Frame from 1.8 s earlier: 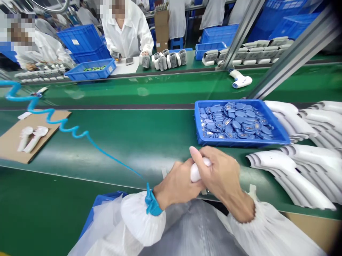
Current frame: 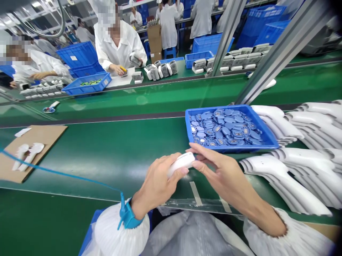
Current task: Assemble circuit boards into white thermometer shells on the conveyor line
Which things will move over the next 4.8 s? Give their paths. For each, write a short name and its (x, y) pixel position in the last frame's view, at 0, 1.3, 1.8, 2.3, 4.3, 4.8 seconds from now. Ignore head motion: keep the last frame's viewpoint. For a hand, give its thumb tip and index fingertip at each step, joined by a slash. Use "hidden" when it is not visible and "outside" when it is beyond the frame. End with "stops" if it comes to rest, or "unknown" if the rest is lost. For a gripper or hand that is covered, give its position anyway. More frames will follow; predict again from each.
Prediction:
thermometer body with circuit board: (181, 164) (174, 176) (150, 147) (201, 88) stops
white thermometer shell half: (181, 165) (176, 179) (150, 147) (201, 87) stops
blue oval battery cover: (194, 155) hidden (165, 141) hidden hidden hidden
left hand: (187, 168)/(186, 159) (166, 146)/(166, 163) (142, 132)/(135, 140) unknown
right hand: (194, 161)/(189, 149) (178, 181)/(176, 184) (227, 182)/(225, 174) (225, 162)/(222, 156) unknown

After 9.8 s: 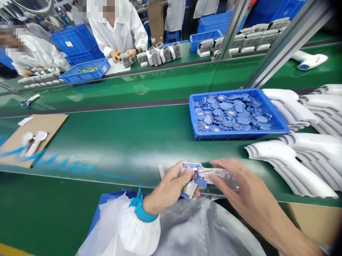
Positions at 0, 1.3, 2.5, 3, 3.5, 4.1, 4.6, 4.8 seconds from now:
thermometer body with circuit board: (198, 176) (199, 171) (189, 165) (194, 167) (192, 170) (178, 156) (166, 146) (156, 156)
white thermometer shell half: (281, 152) (281, 152) hidden (186, 170) (190, 170) (175, 160) (166, 147) (155, 157)
left hand: (193, 166)/(198, 176) (196, 173)/(199, 172) (185, 154)/(192, 160) (202, 178)/(192, 169) (201, 179)/(198, 171) (173, 164)/(169, 157) (167, 153)/(161, 149) (159, 142)/(160, 148)
right hand: (214, 176)/(212, 168) (205, 163)/(204, 167) unknown

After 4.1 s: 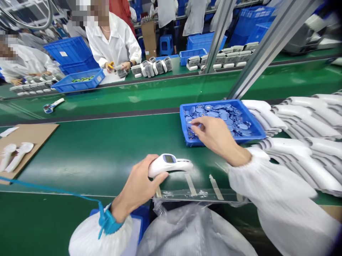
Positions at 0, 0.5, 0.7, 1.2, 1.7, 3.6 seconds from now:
thermometer body with circuit board: (170, 164) (159, 154) (150, 165) (176, 155) (181, 165) (146, 90)
white thermometer shell half: (168, 168) (160, 155) (149, 165) (176, 157) (181, 166) (146, 89)
blue oval battery cover: hidden hidden hidden (189, 154) (203, 165) hidden
left hand: (166, 172)/(162, 165) (161, 161)/(155, 157) (152, 151)/(154, 157) (180, 161)/(179, 149) (175, 156)/(175, 161) (138, 124)/(135, 125)
right hand: (193, 128)/(190, 128) (193, 124)/(194, 124) (197, 122)/(197, 123) (190, 151)/(181, 147) (193, 164)/(189, 160) (233, 173)/(231, 169)

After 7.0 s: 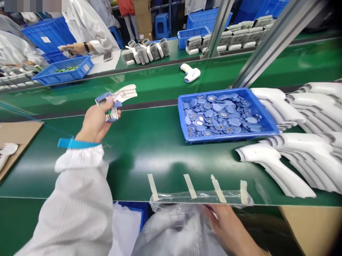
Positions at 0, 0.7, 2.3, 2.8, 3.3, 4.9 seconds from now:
thermometer body with circuit board: (115, 100) (185, 194) (190, 195) (183, 196) (175, 209) hidden
left hand: (114, 97)/(117, 100) (187, 182)/(184, 174) (182, 167)/(185, 170) (177, 168)/(187, 171) (180, 174)/(190, 176) unknown
right hand: (202, 210)/(199, 216) (212, 174)/(206, 167) unknown

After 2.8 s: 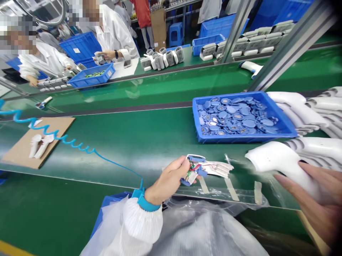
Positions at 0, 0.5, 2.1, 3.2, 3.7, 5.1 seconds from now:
thermometer body with circuit board: (203, 169) (199, 172) hidden (162, 142) (189, 148) (190, 162)
white thermometer shell half: hidden hidden hidden (163, 143) (189, 151) (191, 163)

